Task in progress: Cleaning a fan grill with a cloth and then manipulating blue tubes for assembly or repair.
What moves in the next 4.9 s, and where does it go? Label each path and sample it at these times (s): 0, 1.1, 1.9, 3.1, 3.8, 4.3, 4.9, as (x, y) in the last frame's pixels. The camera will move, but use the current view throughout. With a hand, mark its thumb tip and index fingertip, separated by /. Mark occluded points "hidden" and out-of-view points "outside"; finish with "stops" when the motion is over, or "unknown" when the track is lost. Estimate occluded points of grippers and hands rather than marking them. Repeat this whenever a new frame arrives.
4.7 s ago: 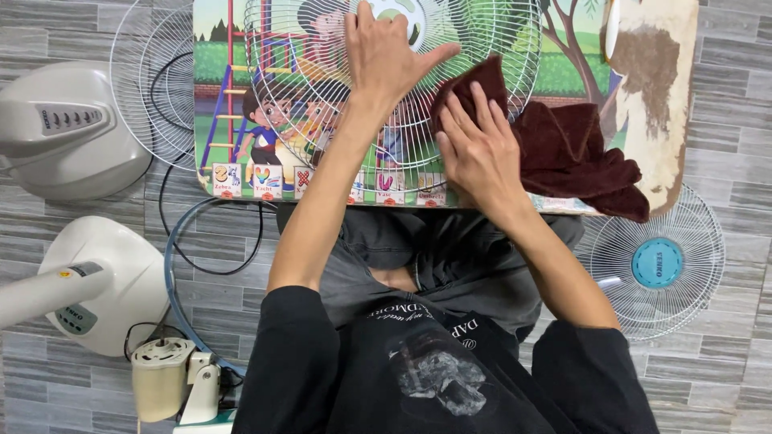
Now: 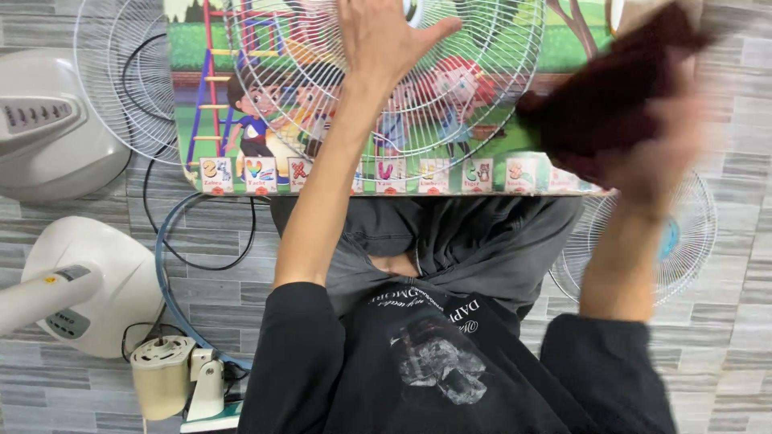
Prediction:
dark maroon cloth: (609, 102) (557, 127) (561, 114) (560, 77) (539, 73) stops
right hand: (657, 108)/(667, 56) (584, 147)/(563, 122) (491, 86)/(505, 117) (507, 36)/(505, 29) (503, 22)/(508, 16) stops

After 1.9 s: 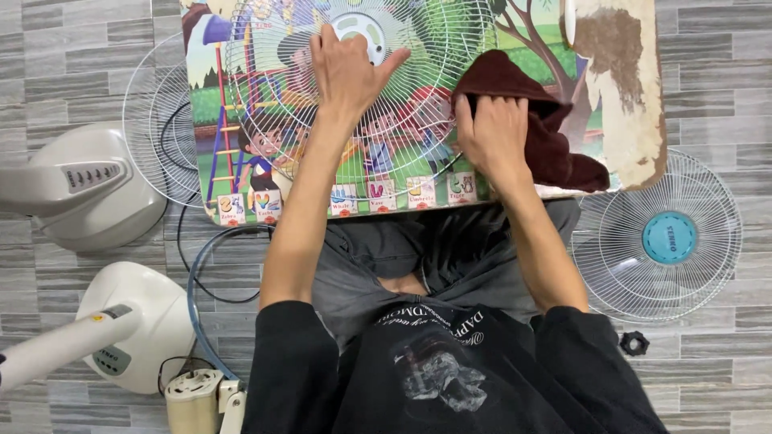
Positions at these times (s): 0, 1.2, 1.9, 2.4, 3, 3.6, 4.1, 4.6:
dark maroon cloth: (528, 121) (518, 89) (502, 88) (504, 89) stops
right hand: (460, 103)/(481, 130) (467, 61)/(465, 55) (466, 51)/(469, 46) (466, 56)/(472, 47) (466, 55)/(471, 50) (465, 56)/(470, 50) (470, 58)/(477, 52) (469, 58)/(476, 53)

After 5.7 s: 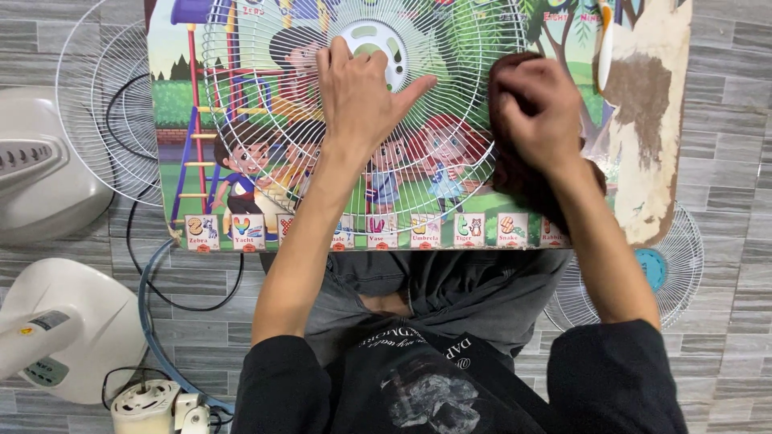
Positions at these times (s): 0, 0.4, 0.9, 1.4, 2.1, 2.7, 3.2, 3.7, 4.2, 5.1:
white wire fan grill with white hub: (367, 63) (371, 61) (369, 61) (362, 57) (364, 60) (365, 61) (375, 78) (372, 79) stops
dark maroon cloth: (537, 139) (549, 154) (534, 156) (541, 147) (543, 144) (538, 149) (539, 161) (538, 153) (536, 157) (537, 162)
left hand: (439, 78)/(384, 67) (439, 77)/(384, 70) (435, 76)/(381, 69) (432, 74)/(376, 74) (431, 77)/(375, 74) (433, 79)/(377, 80) (428, 111)/(385, 100) (434, 109)/(383, 88) (433, 113)/(384, 94) (433, 115)/(383, 96)
right hand: (505, 96)/(501, 73) (465, 138)/(472, 93) (482, 95)/(479, 85) (491, 90)/(482, 82) (495, 93)/(485, 86) (489, 94)/(478, 87) (521, 137)/(518, 116) (481, 128)/(485, 129) (484, 132)/(486, 138) (481, 135)/(488, 141)

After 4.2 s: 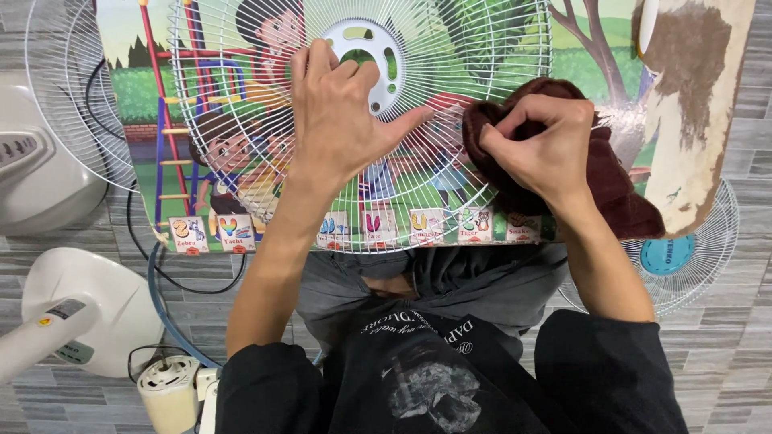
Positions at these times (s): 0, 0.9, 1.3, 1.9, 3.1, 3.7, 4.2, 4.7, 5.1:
dark maroon cloth: (557, 162) (558, 166) (555, 164) (552, 163) (554, 167) (555, 165) (576, 169) (573, 166) (579, 169)
right hand: (495, 130)/(498, 136) (492, 131)/(500, 139) (494, 131)/(501, 135) (495, 131)/(499, 131) (486, 123)/(489, 127) (490, 125)/(494, 125) (501, 145)/(516, 119) (493, 149)/(488, 136) (499, 153)/(496, 141)

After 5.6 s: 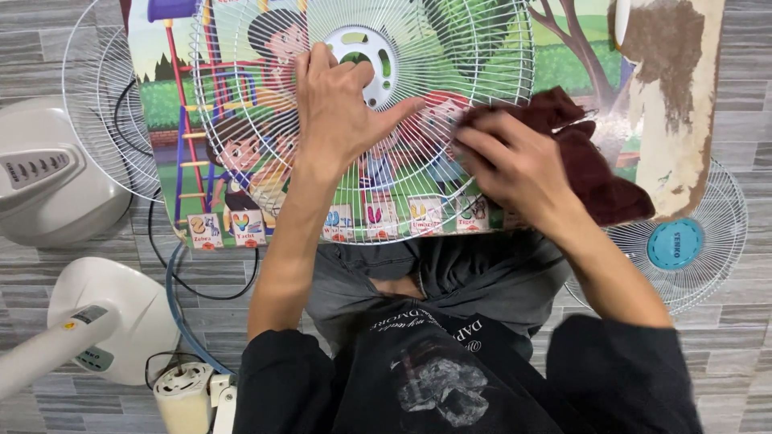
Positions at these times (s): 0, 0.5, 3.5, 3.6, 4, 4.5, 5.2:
white wire fan grill with white hub: (359, 72) (363, 73) hidden hidden (361, 42) (364, 66) (362, 88)
dark maroon cloth: (555, 159) (565, 169) (508, 179) (521, 174) (552, 180) stops
white and orange toothbrush: (621, 22) (621, 22) (621, 22) (621, 22) (621, 22) outside (492, 187)
right hand: (463, 148)/(461, 132) (547, 144)/(547, 135) (446, 223)/(444, 223) (478, 209)/(498, 216) (676, 104)/(668, 120) outside/(654, 3) (479, 239)/(496, 204)

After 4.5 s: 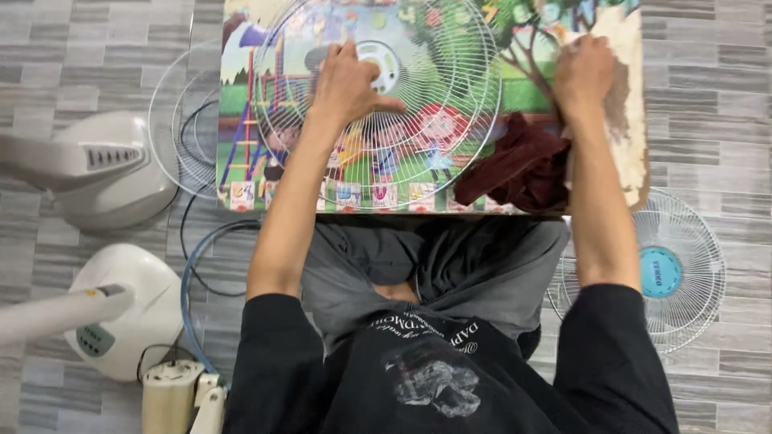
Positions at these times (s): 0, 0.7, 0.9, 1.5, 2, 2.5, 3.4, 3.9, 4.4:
white and orange toothbrush: (564, 43) (462, 148) (461, 151) (454, 156) (453, 158) (465, 140) (458, 159) (439, 100) (462, 120)
left hand: (406, 104)/(375, 85) (430, 107)/(401, 66) stops
right hand: (569, 44)/(575, 49) (454, 197)/(464, 164) (452, 199)/(462, 167) (444, 204)/(457, 171) (444, 202)/(459, 171) (452, 191)/(466, 160) (451, 199)/(462, 170) (450, 151)/(451, 115) (473, 160)/(474, 131)

